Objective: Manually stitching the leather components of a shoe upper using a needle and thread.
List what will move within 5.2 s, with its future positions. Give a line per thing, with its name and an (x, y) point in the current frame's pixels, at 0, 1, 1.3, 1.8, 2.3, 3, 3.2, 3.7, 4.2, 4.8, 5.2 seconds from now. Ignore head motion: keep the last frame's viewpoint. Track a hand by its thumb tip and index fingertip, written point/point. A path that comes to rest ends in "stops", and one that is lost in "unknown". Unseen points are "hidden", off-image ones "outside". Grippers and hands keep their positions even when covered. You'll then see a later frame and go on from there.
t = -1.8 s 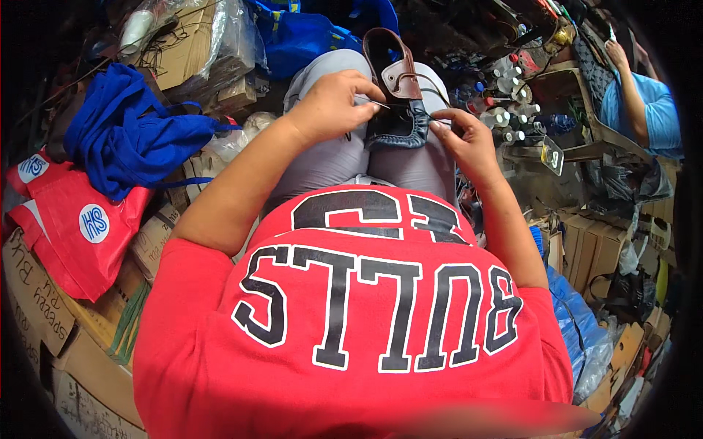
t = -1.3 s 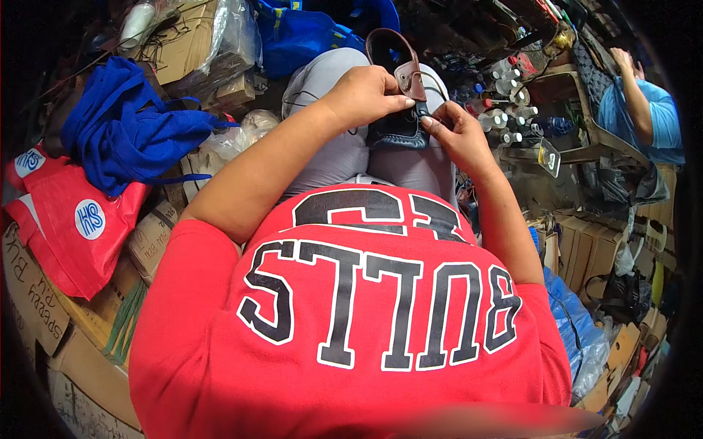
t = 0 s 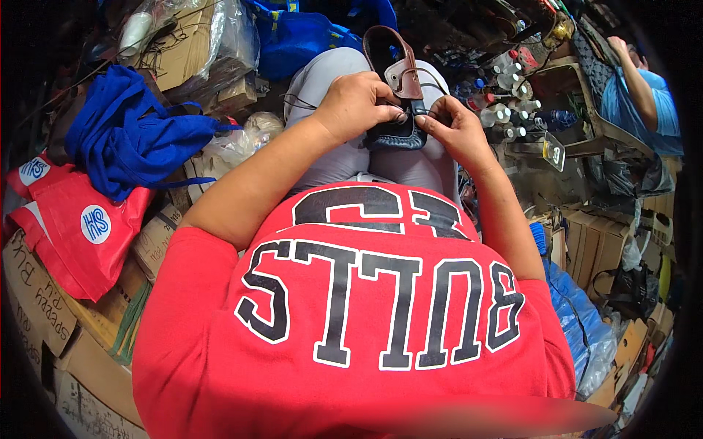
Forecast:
black stitching thread: (299, 101) (298, 105) (396, 120) (388, 113) (355, 131) (357, 126) (353, 128) (357, 128) (357, 131) (355, 129) (435, 102)
metal sewing needle: hidden (408, 113) (381, 121) (377, 108) (382, 92) hidden hidden hidden (408, 136) hidden hidden
left hand: (394, 114)/(392, 103) (399, 114)/(395, 111) (368, 123)/(364, 121) (364, 109)/(363, 104) (368, 96)/(375, 74) (385, 84)/(382, 81) (380, 78)/(378, 79) (388, 79)/(387, 82) (379, 72)/(374, 73) (378, 85)/(377, 83) (397, 89)/(399, 90)
right hand: (418, 120)/(430, 120) (411, 125)/(431, 120) (415, 123)/(432, 118) (409, 103)/(408, 91) (397, 103)/(398, 98) (382, 106)/(385, 97) (387, 106)/(394, 87) (404, 102)/(420, 85) (402, 123)/(413, 120) (414, 123)/(428, 116) (428, 107)/(446, 85)

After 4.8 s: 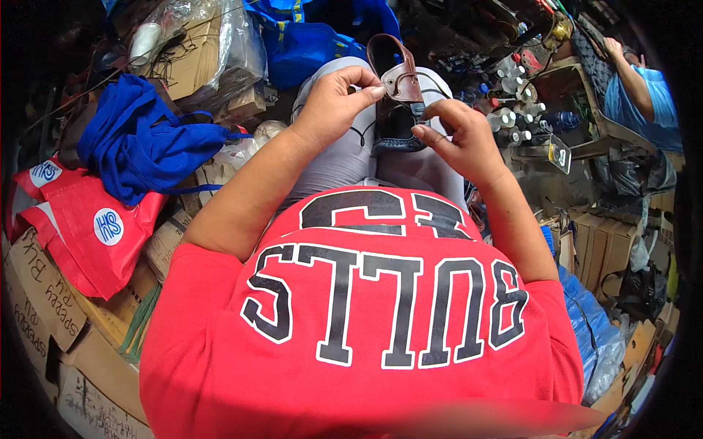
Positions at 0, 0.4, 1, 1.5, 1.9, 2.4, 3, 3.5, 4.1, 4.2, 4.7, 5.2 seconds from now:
black stitching thread: (360, 136) (437, 108) (435, 113) (360, 102) (334, 113) (362, 113) (446, 120) (442, 127) (375, 99) (363, 95) (307, 79) (331, 90)
left hand: (382, 93)/(381, 91) (400, 96)/(402, 97) (410, 116)/(407, 114) (336, 113)/(343, 93) (228, 164)/(219, 149) (349, 107)/(352, 84) (416, 116)/(410, 93) (416, 114)/(424, 105) (407, 119)/(420, 118) (406, 117)/(415, 112) (196, 29)/(204, 27) (100, 80)/(77, 77)
right hand: (418, 129)/(431, 122) (431, 113)/(448, 91) (445, 124)/(440, 130) (488, 129)/(485, 107) (557, 141)/(567, 145) (525, 145)/(509, 128) (454, 111)/(446, 108) (449, 128)/(436, 116) (444, 120)/(434, 118) (438, 120)/(435, 118) (423, 117)/(417, 112) (594, 116)/(573, 91)

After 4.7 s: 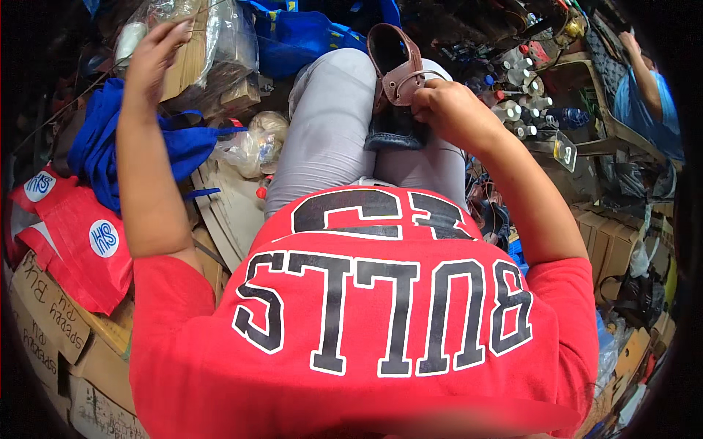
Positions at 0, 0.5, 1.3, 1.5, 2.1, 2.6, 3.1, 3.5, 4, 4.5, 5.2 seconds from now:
brown and navy leather shoe upper: (398, 90) (400, 87) (400, 87) (400, 87) (407, 95) (407, 93) (400, 93) (405, 95) (408, 94) (411, 95) (403, 90)
black stitching thread: (302, 72) (321, 96) (347, 89) (331, 105) (314, 65) (317, 67) (441, 137) (446, 137) (454, 134) (456, 136) (446, 130)
metal sewing needle: hidden hidden hidden hidden (438, 136) (439, 141) (432, 122) (441, 121) (450, 118) (450, 118) (436, 108)
left hand: (182, 26)/(191, 22) (86, 86)/(62, 87) (304, 15)/(295, 57) (285, 40)/(278, 72) (424, 106)/(425, 85) (425, 103)/(419, 89) (387, 114)/(412, 91) (425, 109)/(429, 93) (430, 106)/(441, 100) (434, 111)/(444, 102) (416, 107)/(429, 91)
right hand: (425, 115)/(419, 110) (606, 127)/(587, 99) (477, 134)/(485, 145) (476, 144)/(480, 150) (445, 125)/(453, 124) (445, 151)/(463, 156) (453, 143)/(445, 128) (463, 136)/(452, 121) (467, 135)/(457, 121) (469, 130)/(458, 119) (452, 118)/(443, 109)

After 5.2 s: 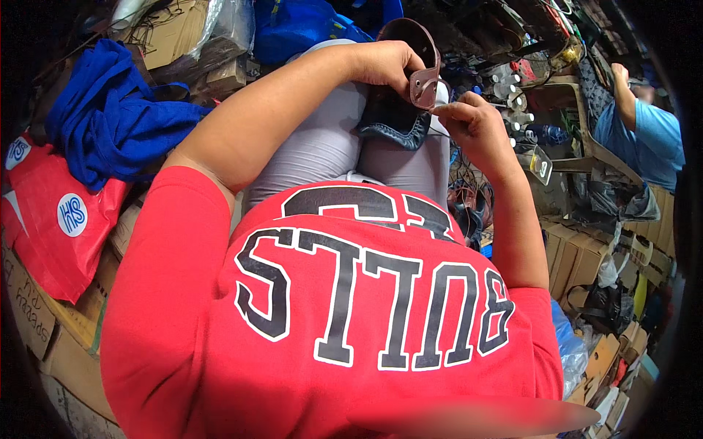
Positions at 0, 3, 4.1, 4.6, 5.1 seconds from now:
black stitching thread: (437, 132) (330, 54) (306, 72) stops
left hand: (410, 106)/(424, 93) outside (396, 100)/(409, 100) stops
right hand: (444, 121)/(437, 111) (434, 127)/(448, 84) (445, 122)/(443, 77) stops

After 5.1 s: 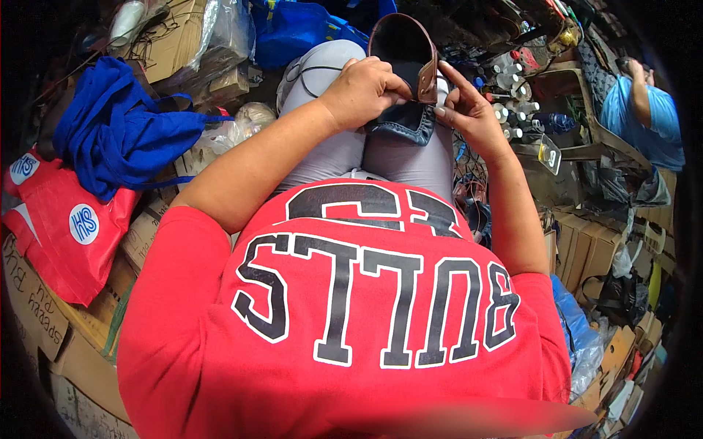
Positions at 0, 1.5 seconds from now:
left hand: (397, 100)/(409, 97) (412, 108)/(415, 94)
right hand: (439, 114)/(438, 73) (426, 111)/(426, 99)

